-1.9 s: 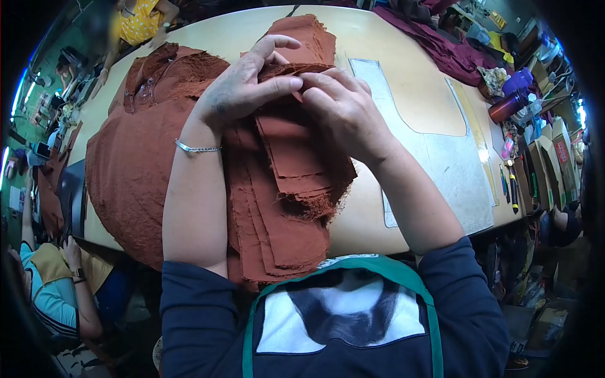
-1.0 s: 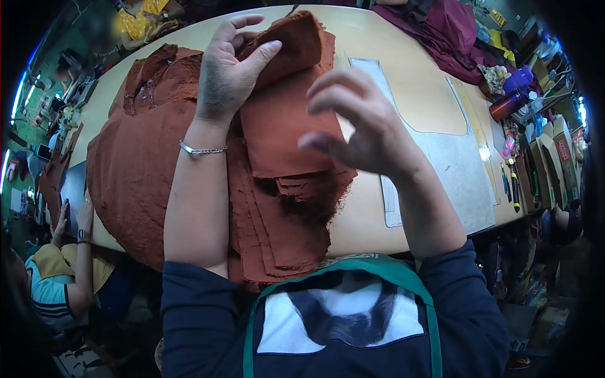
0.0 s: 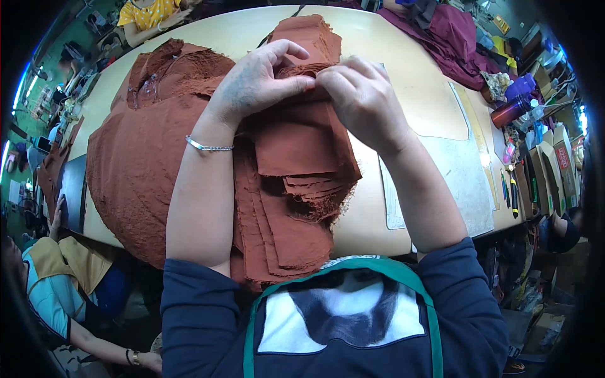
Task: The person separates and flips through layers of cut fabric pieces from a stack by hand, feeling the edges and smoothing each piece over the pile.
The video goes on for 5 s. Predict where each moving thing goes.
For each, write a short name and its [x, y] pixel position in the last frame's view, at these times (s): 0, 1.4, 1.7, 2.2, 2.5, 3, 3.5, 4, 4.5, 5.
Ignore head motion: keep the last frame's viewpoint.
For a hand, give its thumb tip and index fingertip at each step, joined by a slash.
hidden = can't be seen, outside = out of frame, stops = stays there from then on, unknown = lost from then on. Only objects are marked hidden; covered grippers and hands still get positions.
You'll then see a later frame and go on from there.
stack of rust-brown cut fabric pieces: [298, 112] [301, 104] [303, 106] [298, 108] [296, 102] [307, 110] [308, 107] [296, 100] [312, 108] [311, 108]
left hand: [309, 83]/[303, 62] [304, 69]/[301, 40] [307, 67]/[306, 45] [295, 62]/[296, 43] [235, 18]/[220, 10] [313, 78]/[316, 51] [309, 68]/[312, 47] [272, 40]/[264, 26] [319, 74]/[318, 47] [313, 58]/[311, 42]
right hand: [331, 90]/[326, 84] [319, 67]/[321, 52] [331, 68]/[329, 67] [327, 97]/[320, 89] [334, 183]/[335, 172] [327, 84]/[331, 70] [338, 84]/[335, 80] [334, 126]/[323, 117] [336, 86]/[348, 70] [346, 79]/[344, 75]

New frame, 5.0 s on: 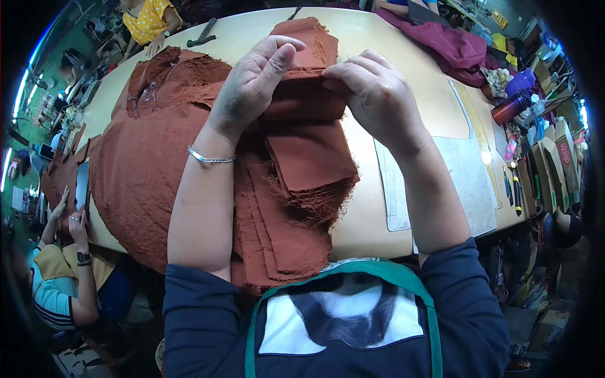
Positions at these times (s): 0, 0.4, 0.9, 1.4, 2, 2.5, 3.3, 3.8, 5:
stack of rust-brown cut fabric pieces: [304, 113] [305, 121] [293, 104] [305, 114] [304, 117] [304, 120] [305, 113] [306, 121] [301, 112]
left hand: [304, 63]/[302, 47] [309, 100]/[319, 75] [204, 27]/[192, 20] [308, 77]/[310, 50] [303, 82]/[308, 60] [309, 93]/[313, 73] [305, 77]/[308, 54] [309, 97]/[311, 74] [299, 65]/[308, 50]
right hand: [339, 83]/[336, 79] [336, 102]/[330, 93] [341, 195]/[340, 185] [329, 82]/[333, 70] [331, 90]/[328, 86] [335, 100]/[326, 95] [326, 83]/[325, 74] [335, 99]/[328, 93] [331, 79]/[325, 73]

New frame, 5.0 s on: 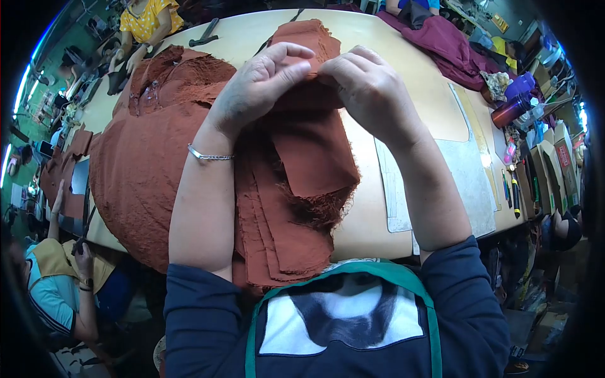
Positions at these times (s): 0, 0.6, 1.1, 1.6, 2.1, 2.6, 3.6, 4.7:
stack of rust-brown cut fabric pieces: [305, 113] [292, 104] [308, 111] [308, 118] [295, 103] [307, 118] [307, 111] [299, 109]
left hand: [305, 66]/[313, 52] [221, 28]/[210, 22] [310, 82]/[314, 51] [316, 92]/[316, 74] [237, 34]/[226, 19] [316, 91]/[319, 56] [310, 75]/[304, 39] [282, 57]/[281, 32]
right hand: [335, 81]/[330, 75] [326, 192]/[324, 179] [332, 83]/[334, 74] [337, 100]/[333, 92] [337, 191]/[340, 174] [336, 87]/[336, 77] [331, 116]/[344, 84] [333, 135]/[335, 128]

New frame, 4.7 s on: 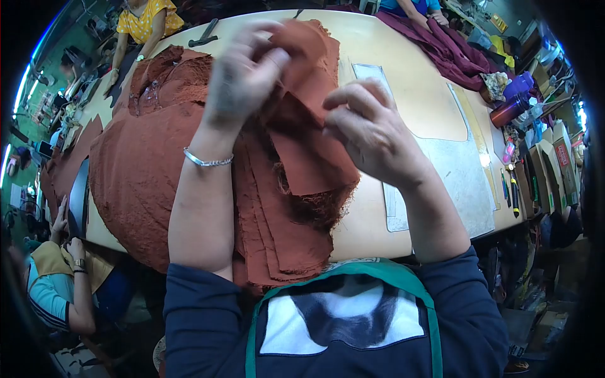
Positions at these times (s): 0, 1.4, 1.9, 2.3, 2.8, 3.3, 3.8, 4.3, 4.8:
left hand: [281, 57]/[281, 32] [308, 81]/[311, 55] [256, 33]/[250, 21] [304, 68]/[308, 47] [307, 81]/[313, 63] [261, 35]/[250, 16] [301, 63]/[303, 46] [268, 42]/[265, 28] [306, 76]/[307, 40]
right hand: [333, 134]/[334, 126] [329, 94]/[333, 90] [333, 174]/[356, 149] [325, 83]/[326, 70] [336, 84]/[329, 80] [325, 170]/[352, 145] [332, 72]/[335, 70] [329, 98]/[328, 95] [323, 73]/[336, 56]

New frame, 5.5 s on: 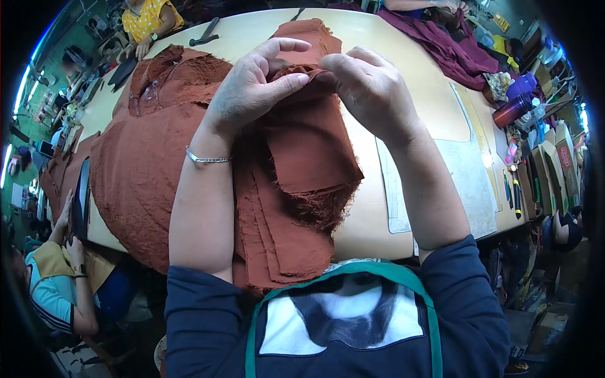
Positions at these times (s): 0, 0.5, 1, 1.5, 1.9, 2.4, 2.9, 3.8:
stack of rust-brown cut fabric pieces: [304, 113] [297, 111] [306, 108] [300, 108] [301, 109] [303, 112] [291, 103] [308, 110]
left hand: [305, 77]/[310, 51] [277, 45]/[282, 33] [292, 56]/[301, 37] [264, 44]/[270, 31] [293, 52]/[289, 24] [299, 57]/[306, 42] [230, 31]/[223, 24] [299, 60]/[304, 44]
right hand: [333, 77]/[329, 72] [323, 104]/[330, 101] [324, 73]/[334, 54] [327, 95]/[337, 92] [323, 125]/[346, 96] [334, 76]/[328, 71] [326, 131]/[325, 126] [325, 69]/[325, 64]

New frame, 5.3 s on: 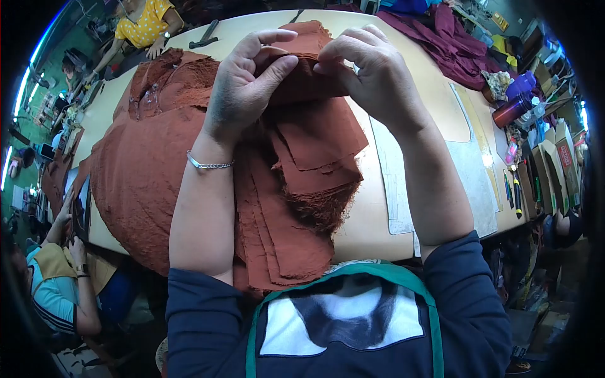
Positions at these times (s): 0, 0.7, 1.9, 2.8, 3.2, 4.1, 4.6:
stack of rust-brown cut fabric pieces: [310, 112] [288, 108] [303, 115] [288, 108] [290, 109] [295, 110] [296, 109]
left hand: [293, 61]/[293, 36] [249, 35]/[240, 25] [286, 59]/[286, 41] [176, 43]/[169, 42] [176, 41]/[170, 40] [267, 50]/[265, 31] [283, 65]/[283, 40]
right hand: [328, 67]/[329, 57] [324, 121]/[317, 111] [321, 82]/[317, 78] [314, 130]/[321, 103] [337, 160]/[341, 122] [366, 123]/[373, 120] [305, 75]/[313, 57]

